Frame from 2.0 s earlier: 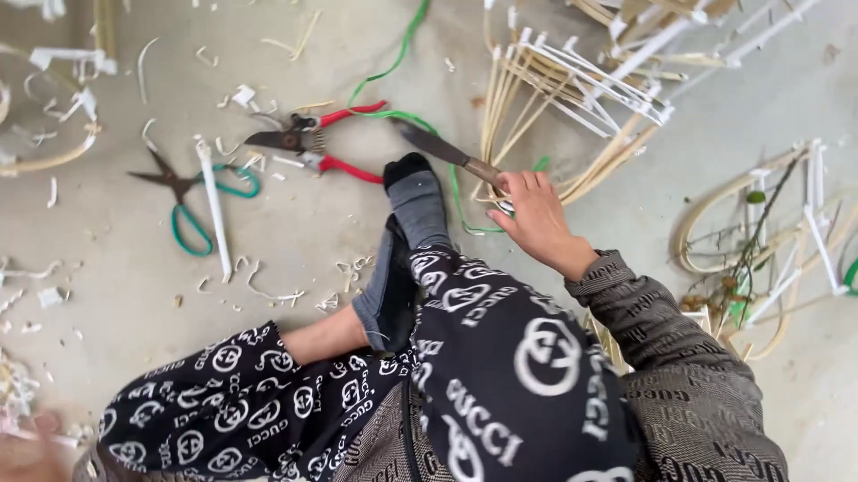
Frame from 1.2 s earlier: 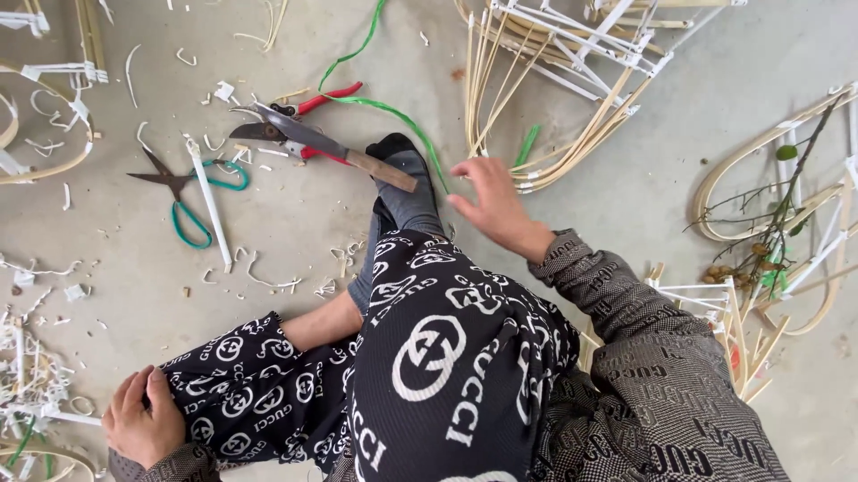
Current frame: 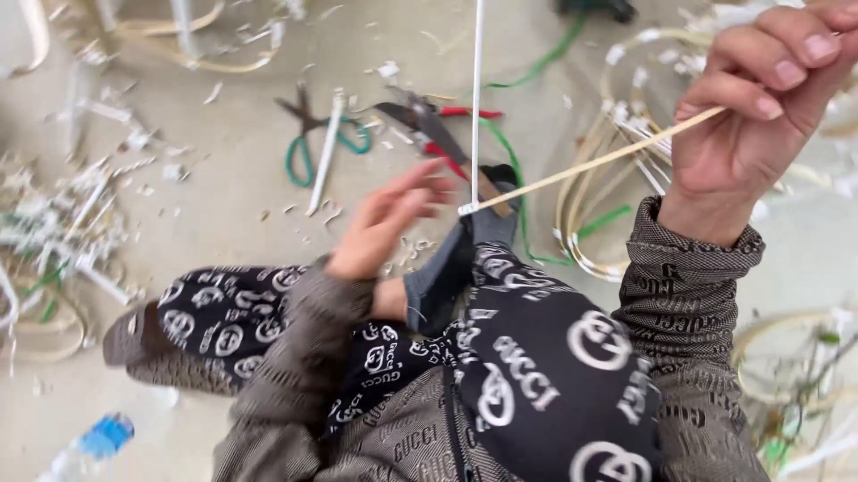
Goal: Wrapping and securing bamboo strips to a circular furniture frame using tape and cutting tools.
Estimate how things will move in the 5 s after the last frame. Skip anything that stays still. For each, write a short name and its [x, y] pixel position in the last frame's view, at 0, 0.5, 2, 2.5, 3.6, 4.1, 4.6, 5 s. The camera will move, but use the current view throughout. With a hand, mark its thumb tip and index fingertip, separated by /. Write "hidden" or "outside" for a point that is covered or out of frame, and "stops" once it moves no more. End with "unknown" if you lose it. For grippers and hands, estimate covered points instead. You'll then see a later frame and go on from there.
bent bamboo strip: [657, 138] [462, 82] [473, 56] [684, 58] [725, 62] [779, 59] [737, 31] [333, 160]
white-wrapped stick: [476, 100] [368, 116] hidden [318, 206] [396, 111] [428, 75] outside outside
left hand: [405, 198]/[418, 169] [400, 194]/[417, 203] [409, 187]/[413, 179] [387, 244]/[384, 253] [326, 77]/[334, 66] [378, 42]/[392, 37] outside [345, 181]/[357, 163]
right hand: outside/[826, 48] [452, 137]/[445, 166] [465, 116]/[446, 133] [637, 74]/[610, 108] [655, 78]/[648, 82] [669, 85]/[663, 83] [627, 105]/[620, 97] [464, 201]/[457, 178]

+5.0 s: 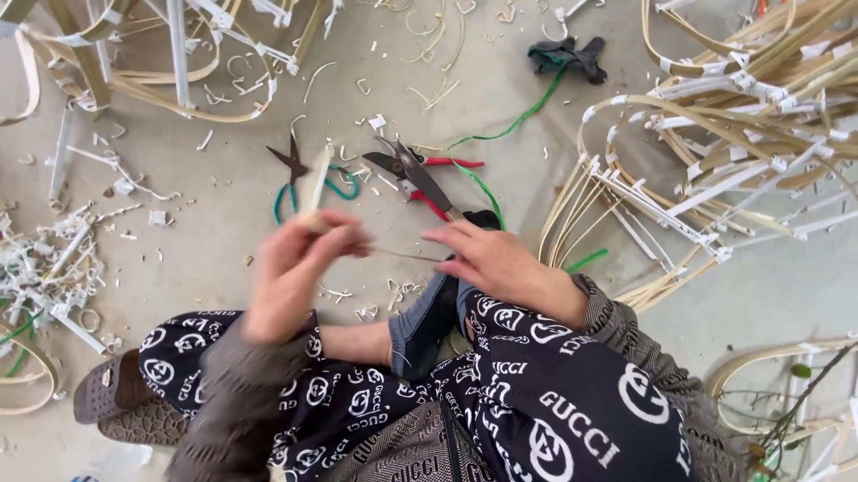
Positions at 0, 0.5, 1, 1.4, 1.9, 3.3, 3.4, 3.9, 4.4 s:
wooden-handled knife: [434, 194] [434, 194] [434, 194] [434, 194] [434, 194] [434, 194] [434, 194] [434, 194] [494, 130]
U-shaped taped bamboo frame: hidden [632, 248] [680, 202] [615, 181] [361, 236] [301, 324] [299, 318] [212, 301] [190, 286]
left hand: [340, 241]/[351, 222] [128, 226]/[145, 215] [239, 254]/[248, 231] [340, 227]/[344, 195] [265, 200]/[290, 182] [374, 381]/[368, 371] [374, 400]/[365, 391] [225, 332]/[221, 320] [217, 316]/[199, 294]
right hand: [454, 252]/[446, 230] [533, 248]/[543, 231] [626, 244]/[635, 238] [594, 256]/[601, 240] [507, 204]/[496, 181] [424, 353]/[423, 339] [427, 372]/[428, 353] [418, 187]/[410, 147] [488, 165]/[485, 126]

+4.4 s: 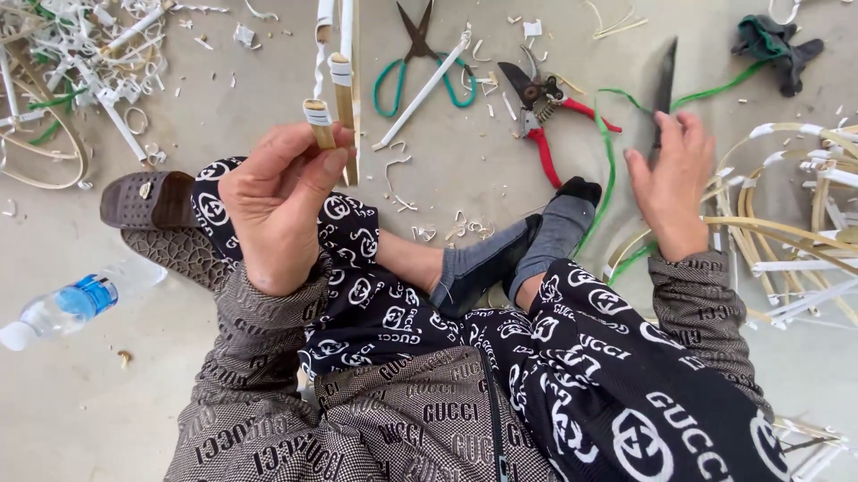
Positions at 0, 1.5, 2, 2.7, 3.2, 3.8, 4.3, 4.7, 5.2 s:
wooden-handled knife: [661, 120] hidden [659, 161] stops
green-handled scissors: [421, 60] [640, 127] [746, 213] [619, 84] [582, 201] [544, 227] [590, 216] [542, 245] [557, 237]
U-shaped taped bamboo frame: [332, 114] [490, 81] [658, 98] [453, 93] [458, 117] [474, 195] [474, 210] [482, 183] [479, 203]
white-wrapped stick: [424, 90] [424, 90] [453, 96] hidden hidden hidden hidden hidden hidden
left hand: [340, 161]/[335, 128] [486, 218]/[507, 193] [399, 138]/[401, 125] [503, 202]/[504, 146] [483, 166]/[482, 128] [509, 217]/[519, 157] [501, 231]/[515, 186] [496, 209]/[507, 153] [503, 226]/[519, 175]
right hand: [622, 154]/[651, 111] [603, 163]/[592, 142] [748, 185]/[750, 175] [592, 98]/[551, 84] [569, 237]/[548, 185] [588, 250]/[516, 269] [626, 242]/[564, 259] [603, 267]/[508, 289] [611, 251]/[532, 278]

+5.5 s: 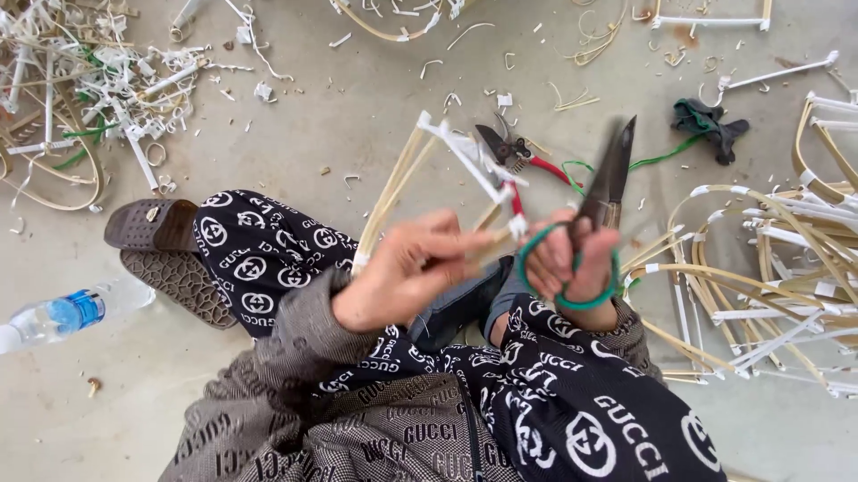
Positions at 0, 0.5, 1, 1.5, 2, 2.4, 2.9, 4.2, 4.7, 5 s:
green-handled scissors: [583, 228] [518, 258] [588, 215] [612, 203] [566, 222] [580, 162] [518, 221] [548, 208] [561, 196] [554, 219]
U-shaped taped bamboo frame: [422, 208] [446, 221] [433, 214] [421, 198] [415, 264] [415, 241] [372, 292] [454, 240] [508, 232] [471, 175]
left hand: [470, 260]/[488, 219] [465, 243]/[478, 199] [458, 268]/[478, 229] [449, 243]/[469, 209] [460, 217]/[483, 187] [445, 123]/[463, 100] [473, 147]/[497, 149] [398, 138]/[405, 117] [508, 254]/[513, 212] [480, 206]/[479, 173]
right hand: [568, 257]/[529, 281] [556, 275]/[479, 305] [599, 231]/[550, 260] [540, 260]/[554, 196] [522, 218]/[547, 204] [559, 192]/[566, 164] [550, 228]/[473, 253] [537, 262]/[494, 231] [516, 222]/[517, 196] [564, 249]/[531, 197]

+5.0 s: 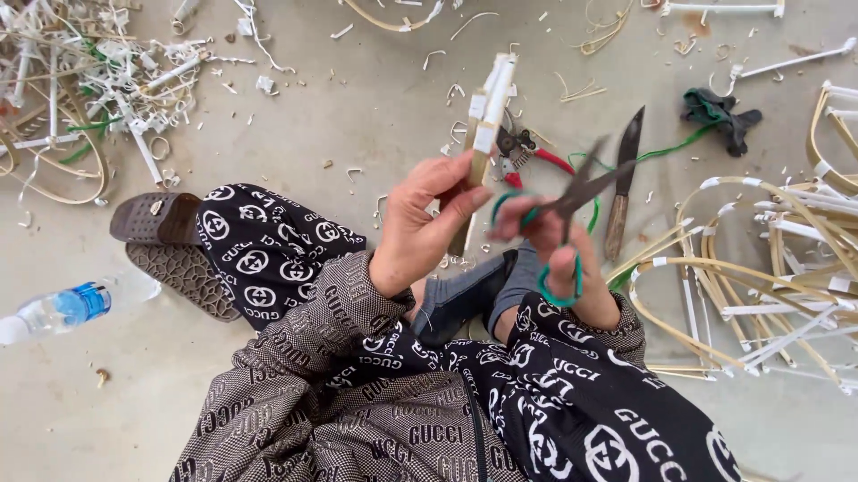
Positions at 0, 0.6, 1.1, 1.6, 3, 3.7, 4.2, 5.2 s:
green-handled scissors: [563, 214] [530, 243] [553, 257] [523, 255] [543, 264] [529, 255] [548, 262] [531, 192]
U-shaped taped bamboo frame: [476, 167] [471, 194] [492, 193] [456, 191] [491, 206] [458, 177] [465, 197] [363, 290]
left hand: [485, 200]/[485, 165] [496, 209]/[505, 163] [525, 247]/[550, 196] [476, 210]/[485, 169] [513, 252]/[527, 196] [481, 221]/[498, 179] [498, 242]/[522, 189] [410, 113]/[429, 96]
right hand: [573, 247]/[539, 191] [569, 264]/[493, 280] [586, 290]/[512, 265] [578, 287]/[487, 252] [591, 280]/[508, 298] [572, 271]/[484, 274] [600, 274]/[518, 292] [523, 183]/[537, 153]

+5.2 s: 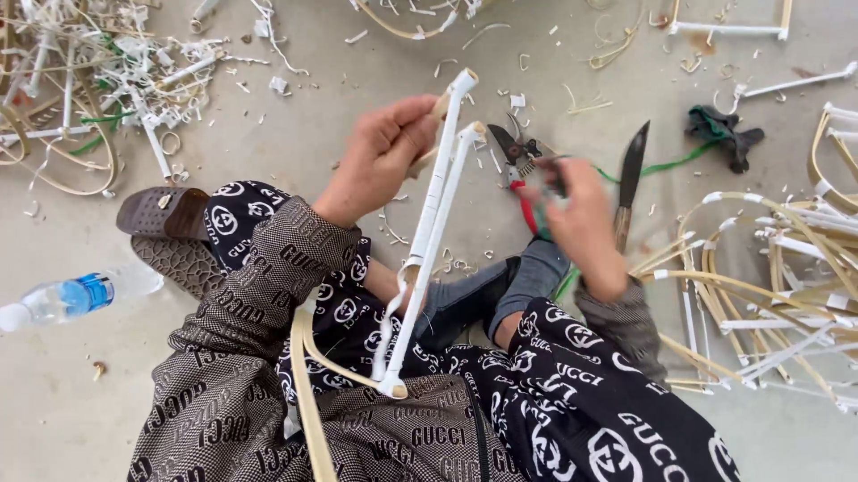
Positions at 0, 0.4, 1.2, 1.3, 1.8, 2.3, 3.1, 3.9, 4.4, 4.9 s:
wooden-handled knife: [625, 198] [625, 198] [625, 198] [625, 198] [633, 194] [623, 275] [628, 297] [551, 185] stops
green-handled scissors: [543, 201] [470, 226] stops
U-shaped taped bamboo frame: [375, 288] [383, 308] [331, 292] [325, 313] [348, 334] [407, 346] [309, 343] [488, 160] [637, 267] outside
white-wrapped stick: [422, 234] [469, 282] [709, 162] [707, 112] hidden hidden hidden hidden hidden hidden
left hand: [430, 118]/[450, 102] [455, 168]/[466, 152] [410, 153]/[426, 154] [429, 180]/[448, 181] [455, 239]/[472, 244] [501, 231]/[520, 232] [395, 237]/[406, 239] [394, 73]/[401, 44] [508, 191]/[514, 142] [429, 173]/[433, 153]
right hand: [535, 191]/[550, 162] [500, 186]/[477, 199] [745, 170]/[732, 159] [739, 160]/[731, 150] [630, 174]/[649, 171] [648, 243]/[634, 238] [628, 303]/[603, 297] [588, 180]/[568, 161] [688, 320]/[693, 313] outside

